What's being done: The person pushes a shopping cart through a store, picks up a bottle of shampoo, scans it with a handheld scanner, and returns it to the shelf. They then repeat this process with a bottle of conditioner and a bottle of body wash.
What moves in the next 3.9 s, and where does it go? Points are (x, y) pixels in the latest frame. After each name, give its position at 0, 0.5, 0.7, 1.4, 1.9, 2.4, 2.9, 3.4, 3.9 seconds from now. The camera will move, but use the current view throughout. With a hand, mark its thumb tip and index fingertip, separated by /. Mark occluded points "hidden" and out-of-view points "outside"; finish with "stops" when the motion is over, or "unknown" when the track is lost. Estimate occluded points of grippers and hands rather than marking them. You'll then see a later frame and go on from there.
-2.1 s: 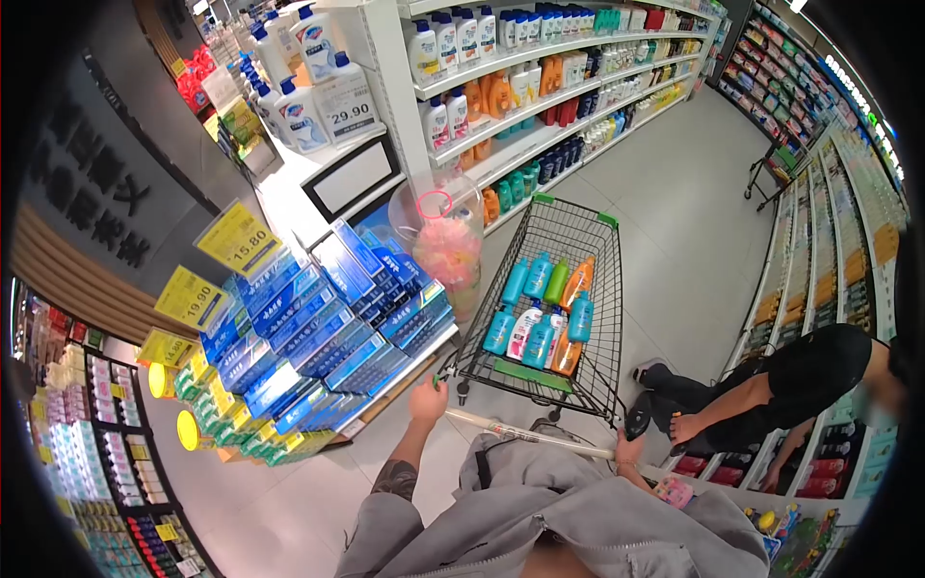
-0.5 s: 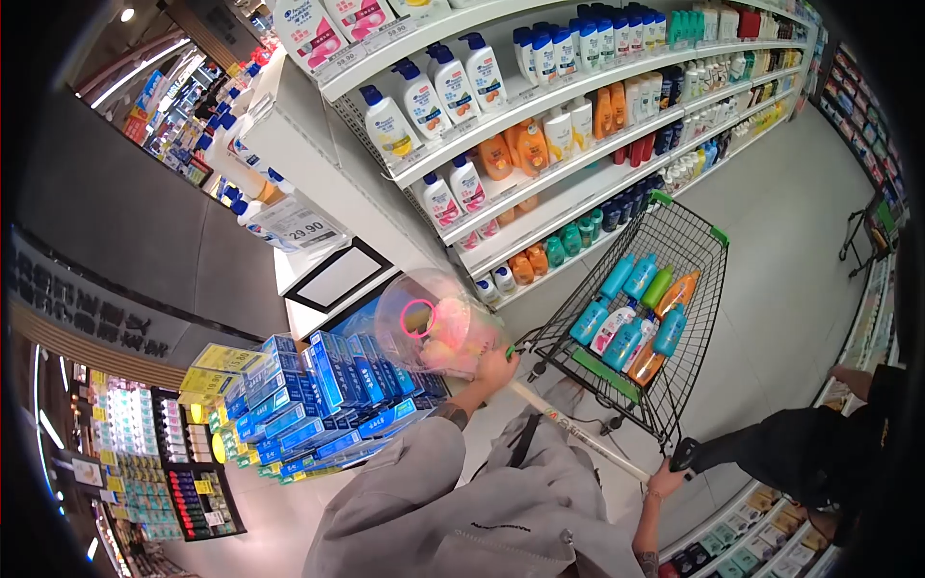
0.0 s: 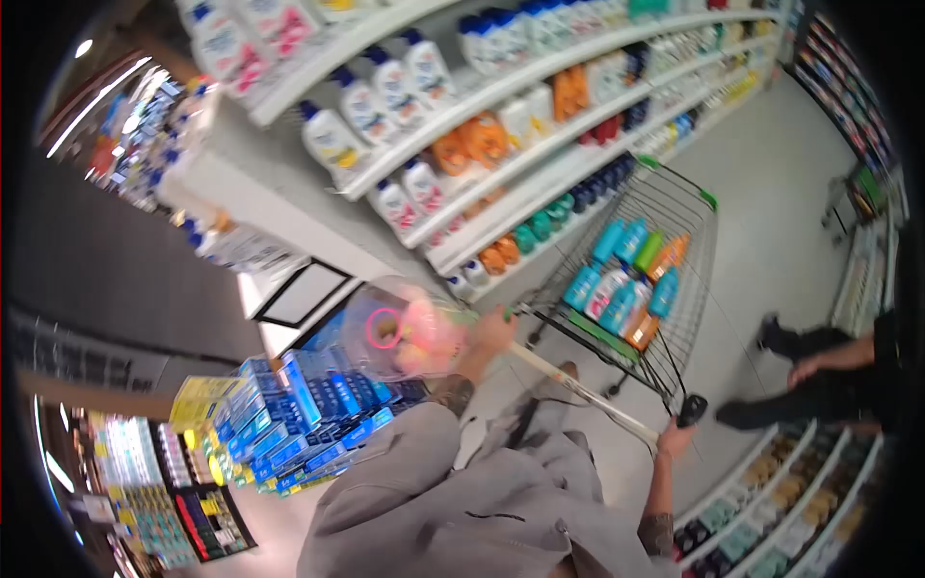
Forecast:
black wire shopping cart with green trim: (622, 289) (647, 264) (646, 261) (664, 239) (686, 230) (733, 215) (759, 203) (766, 188) (760, 165)
black handheld barcode scanner: (692, 410) (710, 395) (717, 384) (740, 343) (754, 324) (768, 304) (782, 285) (799, 270) (808, 260)
left hand: (511, 315)/(503, 311) (533, 277)/(531, 281) (503, 331)/(507, 340) (516, 344)/(511, 345) (538, 325)/(540, 327) (609, 315)/(603, 316) (621, 313)/(620, 313) (679, 170)/(668, 173) (702, 160)/(698, 167)
right hand: (675, 414)/(683, 418) (694, 396)/(699, 403) (701, 384)/(705, 391) (726, 344)/(731, 353) (740, 322)/(744, 333) (758, 303)/(761, 311) (775, 286)/(779, 294) (793, 269)/(797, 276) (800, 257)/(804, 266)

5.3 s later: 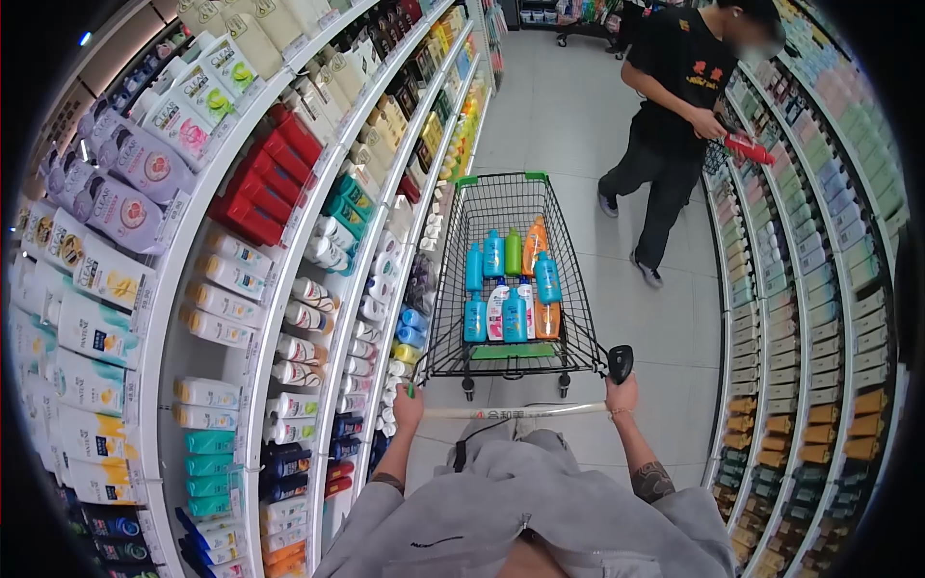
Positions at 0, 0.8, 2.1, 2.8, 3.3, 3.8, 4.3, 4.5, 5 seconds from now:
black wire shopping cart with green trim: (509, 292) (508, 189) (545, 113) (533, 79) (526, 61) (533, 48) (545, 39) (548, 35) (550, 26)
black handheld barcode scanner: (620, 363) (615, 258) (620, 151) (602, 109) (591, 86) (594, 70) (600, 55) (601, 51) (594, 42)
left hand: (416, 388)/(410, 390) (428, 260)/(423, 263) (470, 154)/(470, 162) (474, 106)/(474, 111) (475, 78)/(472, 82) (489, 60)/(486, 64) (509, 52)/(506, 55) (513, 47)/(510, 50) (512, 34)/(510, 37)
right hand: (610, 375)/(621, 375) (604, 264)/(617, 265) (610, 152)/(620, 156) (596, 111)/(602, 112) (584, 87)/(592, 91) (587, 71)/(597, 76) (595, 55)/(603, 59) (596, 52)/(603, 55) (589, 42)/(597, 45)

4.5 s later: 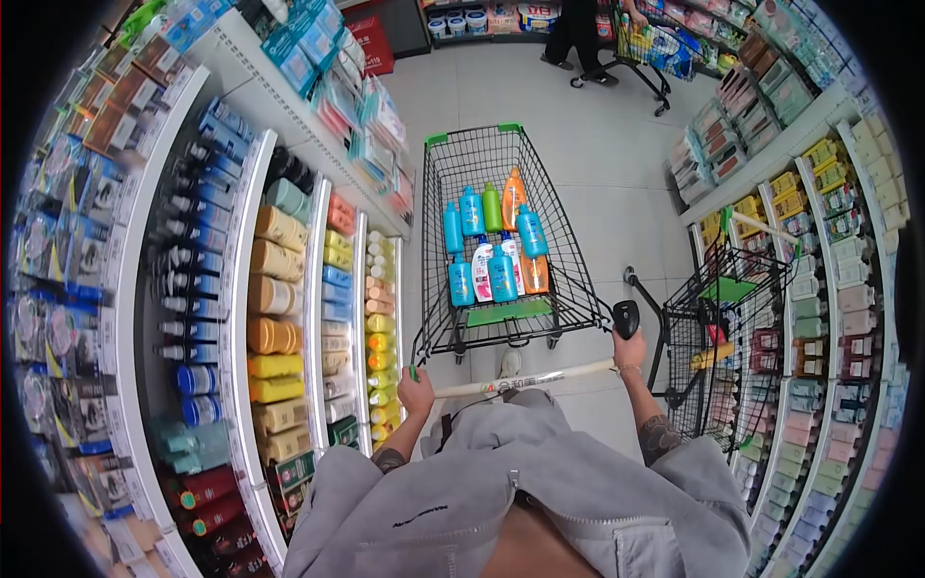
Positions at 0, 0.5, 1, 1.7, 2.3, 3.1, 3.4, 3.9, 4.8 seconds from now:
black wire shopping cart with green trim: (499, 257) (501, 184) (494, 120) (512, 64) (533, 29) (519, 9) (512, 4) (510, 4) outside
black handheld barcode scanner: (626, 318) (612, 246) (603, 188) (612, 117) (620, 66) (589, 49) (569, 42) (561, 55) (496, 23)
left hand: (418, 368)/(414, 373) (409, 268)/(405, 273) (409, 186)/(406, 192) (447, 108)/(443, 114) (488, 63)/(485, 67) (464, 15)/(461, 20) (458, 10)/(456, 14) outside outside
right hand: (615, 330)/(628, 331) (601, 255)/(619, 257) (590, 194)/(605, 200) (603, 122)/(617, 127) (612, 72)/(623, 74) (578, 52)/(588, 54) (556, 43)/(568, 47) (560, 49)/(570, 55) (487, 22)/(490, 28)

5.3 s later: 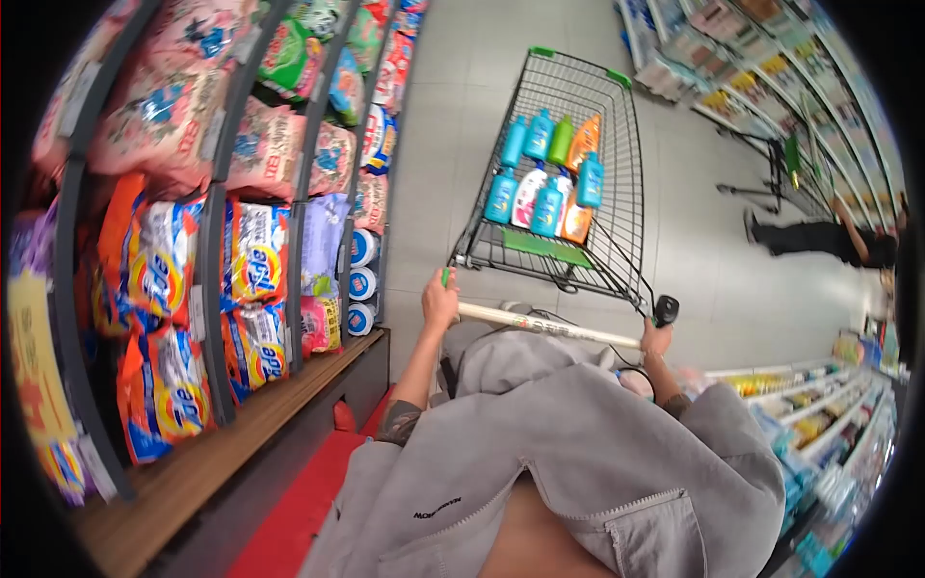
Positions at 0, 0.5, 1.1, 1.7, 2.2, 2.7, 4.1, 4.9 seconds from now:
black wire shopping cart with green trim: (552, 195) (533, 178) (579, 180) (668, 200) (703, 223) (723, 216) (766, 266) (781, 276)
black handheld barcode scanner: (665, 309) (627, 331) (628, 338) (666, 332) (693, 320) (705, 307) (750, 330) (768, 331)
left hand: (452, 275)/(453, 273) (411, 220)/(405, 223) (460, 170)/(456, 170) (557, 138)/(549, 142) (624, 132)/(614, 133) (665, 134)/(658, 135) (744, 196)/(737, 194) (767, 216)/(762, 215)
right hand: (647, 317)/(658, 321) (604, 328)/(622, 345) (610, 331)/(620, 346) (657, 320)/(655, 336) (686, 311)/(687, 324) (701, 296)/(699, 310) (751, 322)/(748, 334) (768, 323)/(765, 333)

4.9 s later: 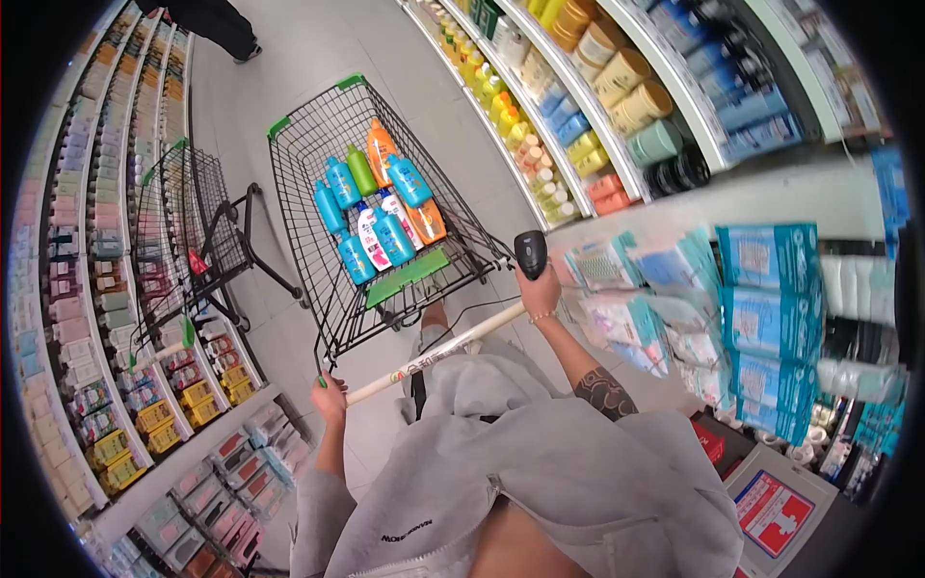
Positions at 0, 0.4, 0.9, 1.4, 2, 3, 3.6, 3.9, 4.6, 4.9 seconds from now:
black wire shopping cart with green trim: (379, 231) (368, 177) (354, 124) (346, 80) (333, 47) (328, 7) outside outside outside outside
black handheld barcode scanner: (530, 253) (510, 180) (479, 107) (444, 51) (420, 6) outside outside outside outside outside
left hand: (323, 369)/(336, 381) (307, 294)/(317, 307) (287, 213)/(295, 226) (273, 144)/(280, 158) (268, 86)/(276, 99) (270, 23)/(275, 31) outside/(280, 1) outside outside outside
right hand: (518, 266)/(538, 258) (498, 187)/(518, 190) (466, 113)/(486, 119) (433, 56)/(453, 57) (411, 11)/(428, 10) outside outside outside outside outside

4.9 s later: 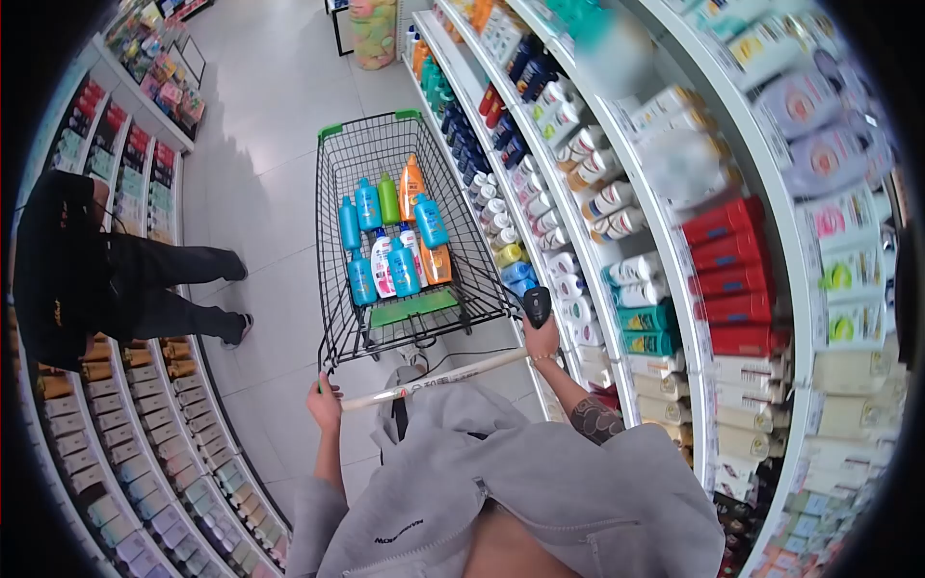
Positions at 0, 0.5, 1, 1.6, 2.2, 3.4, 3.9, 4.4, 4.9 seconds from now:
black wire shopping cart with green trim: (396, 253) (383, 202) (374, 156) (348, 112) (299, 84) stops
black handheld barcode scanner: (538, 306) (516, 242) (496, 173) (445, 104) (355, 92) (406, 51) (401, 65) (404, 58) outside
blue pump shampoo bottle: (431, 223) (431, 223) (431, 223) (431, 223) (431, 223) (431, 223) (336, 69) (332, 70) outside
left hand: (322, 374)/(333, 387) (301, 296)/(311, 312) (289, 231)/(298, 250) (260, 163)/(257, 178) (323, 93)/(320, 103) (306, 65)/(300, 64) (344, 69)/(327, 72) (341, 65)/(323, 69) outside
right hand: (524, 318)/(545, 313) (506, 250)/(523, 252) (484, 181)/(503, 181) (434, 112)/(451, 108) (359, 100)/(368, 86) (409, 50)/(413, 51) (402, 62)/(409, 62) (403, 56)/(408, 57) outside

